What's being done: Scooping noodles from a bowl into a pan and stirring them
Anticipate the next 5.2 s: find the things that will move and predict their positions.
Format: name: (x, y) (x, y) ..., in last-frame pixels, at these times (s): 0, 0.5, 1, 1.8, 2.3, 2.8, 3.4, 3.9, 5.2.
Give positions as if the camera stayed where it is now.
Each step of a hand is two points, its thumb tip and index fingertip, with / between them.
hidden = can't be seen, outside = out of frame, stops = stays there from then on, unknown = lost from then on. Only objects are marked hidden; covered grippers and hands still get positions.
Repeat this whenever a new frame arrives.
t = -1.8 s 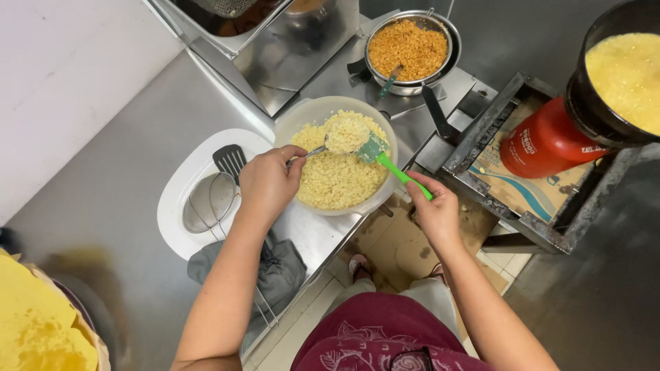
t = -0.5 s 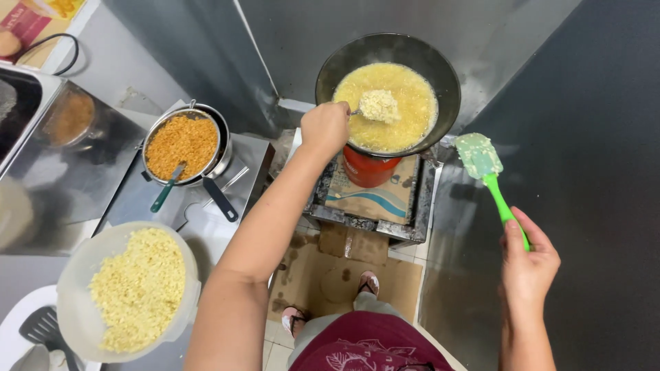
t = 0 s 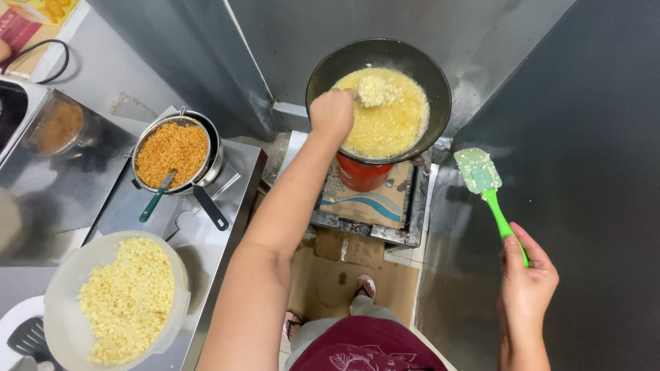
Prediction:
metal spoon: (355, 96) (319, 103) (352, 102) (106, 323) outside (94, 341) (116, 324) (110, 335) (116, 344)
green silicone spatula: (493, 203) (485, 195) (476, 195) (239, 261) (185, 297) (178, 294) (168, 293) (153, 297) (182, 305)
black slotted turner: (44, 353) (44, 353) (44, 353) (44, 353) (44, 353) (44, 353) (44, 353) (44, 353) outside
left hand: (338, 112)/(345, 105) (297, 123)/(304, 116) (327, 125)/(336, 123) (94, 364)/(100, 344) outside outside/(84, 366) (105, 353)/(114, 340) (93, 364)/(106, 352) outside
right hand: (510, 237)/(513, 225) (503, 227)/(504, 215) (495, 229)/(497, 217) (256, 287)/(254, 267) (188, 328)/(183, 311) (174, 324)/(176, 309) (164, 324)/(163, 309) (157, 329)/(153, 317) (335, 329)/(344, 317)

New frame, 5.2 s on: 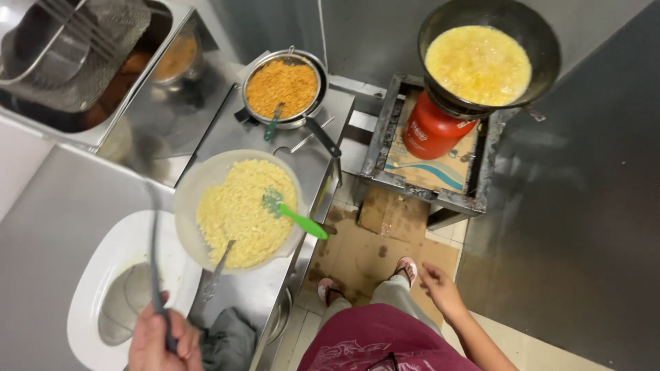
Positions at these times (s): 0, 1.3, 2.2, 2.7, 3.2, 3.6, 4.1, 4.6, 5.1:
black slotted turner: (155, 258) (459, 72) (478, 60) (457, 85) (448, 84) (453, 72) (467, 58) (438, 65) (447, 74)
left hand: (156, 318)/(165, 295) (435, 88)/(448, 79) (449, 82)/(458, 78) (427, 98)/(441, 93) (417, 89)/(431, 88) (423, 90)/(434, 86) (436, 79)/(448, 71) (417, 86)/(421, 84) (420, 80)/(431, 82)
right hand: (421, 269)/(423, 263) (489, 318)/(490, 321) (483, 322)/(487, 326) (486, 321)/(483, 317) (477, 322)/(485, 319) (479, 322)/(486, 322) (469, 329)/(478, 327) (476, 320)/(485, 319) (483, 315)/(489, 316)

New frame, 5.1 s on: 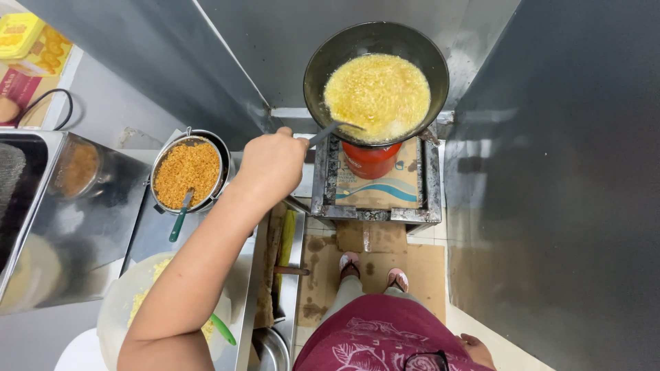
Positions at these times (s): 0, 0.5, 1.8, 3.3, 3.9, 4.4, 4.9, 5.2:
black slotted turner: (323, 134) (344, 119) (341, 135) (352, 98) (324, 128) (331, 136) (346, 96) (353, 90)
left hand: (282, 162)/(299, 156) (311, 154)/(321, 144) (309, 158)/(319, 156) (325, 127)/(333, 114) (290, 159)/(303, 154) (297, 161)/(310, 154) (319, 123)/(329, 117) (335, 121)/(341, 111)
right hand: (450, 341)/(460, 337) (445, 354)/(458, 343) (446, 351)/(456, 340) (454, 351)/(451, 352) (446, 348)/(451, 338) (445, 351)/(453, 340) (449, 351)/(450, 352) (449, 355)/(451, 359)

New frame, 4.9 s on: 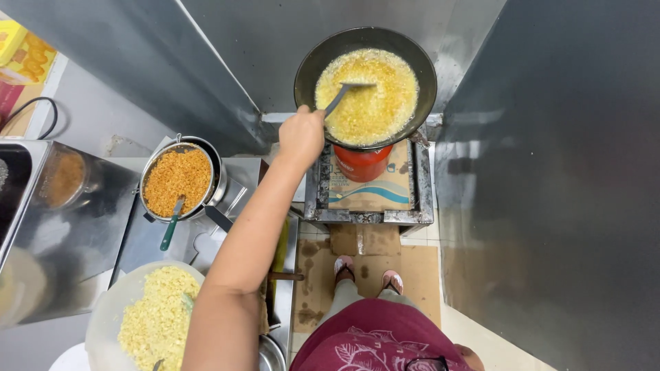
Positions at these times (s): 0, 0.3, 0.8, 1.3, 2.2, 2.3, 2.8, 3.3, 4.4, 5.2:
black slotted turner: (336, 100) (343, 95) (349, 133) (311, 143) (354, 107) (351, 105) (331, 130) (318, 143) (343, 92) (339, 143)
left hand: (310, 127)/(320, 122) (326, 126)/(332, 115) (318, 168)/(329, 159) (265, 169)/(287, 162) (328, 140)/(339, 122) (327, 139)/(335, 127) (302, 169)/(309, 160) (274, 173)/(293, 165) (324, 128)/(330, 116) (299, 175)/(320, 159)
right hand: (446, 351)/(447, 352) (446, 356)/(448, 359) (450, 349)/(446, 347) (442, 348)/(451, 340) (445, 356)/(447, 347) (445, 353)/(446, 349) (446, 350)/(443, 346) (441, 347)/(444, 349) (448, 359)/(452, 366) (443, 353)/(448, 346)

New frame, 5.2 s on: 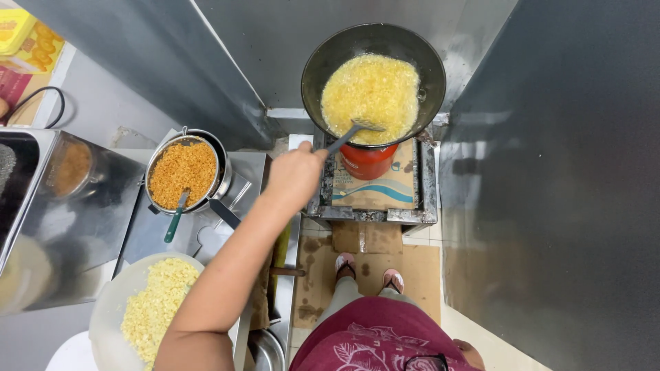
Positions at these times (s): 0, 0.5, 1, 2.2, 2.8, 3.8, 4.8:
black slotted turner: (344, 137) (333, 141) (344, 104) (334, 140) (369, 133) (401, 103) (406, 109)
left hand: (303, 169)/(324, 153) (292, 168)/(314, 155) (332, 127)/(329, 127) (306, 178)/(321, 165) (378, 180)/(376, 153) (332, 336)/(329, 319) (308, 353)/(305, 339)
right hand: (441, 351)/(447, 344) (440, 350)/(451, 343) (444, 351)/(444, 349) (433, 289)/(436, 287) (365, 139)/(369, 137) (428, 123)/(417, 110) (428, 133)/(420, 118)

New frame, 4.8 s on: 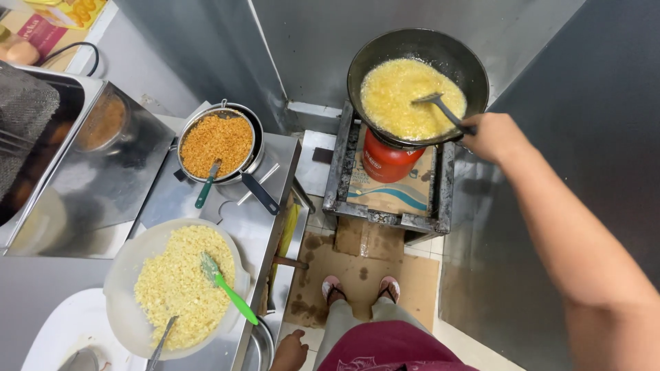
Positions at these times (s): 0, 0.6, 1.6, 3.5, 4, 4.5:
metal spoon: (161, 343) (161, 343) (161, 343) (170, 308) (173, 315) (163, 314)
black slotted turner: (448, 112) (440, 104) (454, 131) hidden hidden (421, 97)
left hand: (307, 343)/(304, 329) (306, 343)/(304, 331) (306, 325)/(310, 310) (162, 330)/(163, 327) (164, 333)/(168, 327) (158, 339)/(156, 328)
right hand: (467, 138)/(459, 123) (461, 128)/(455, 115) (485, 153)/(477, 141) unknown

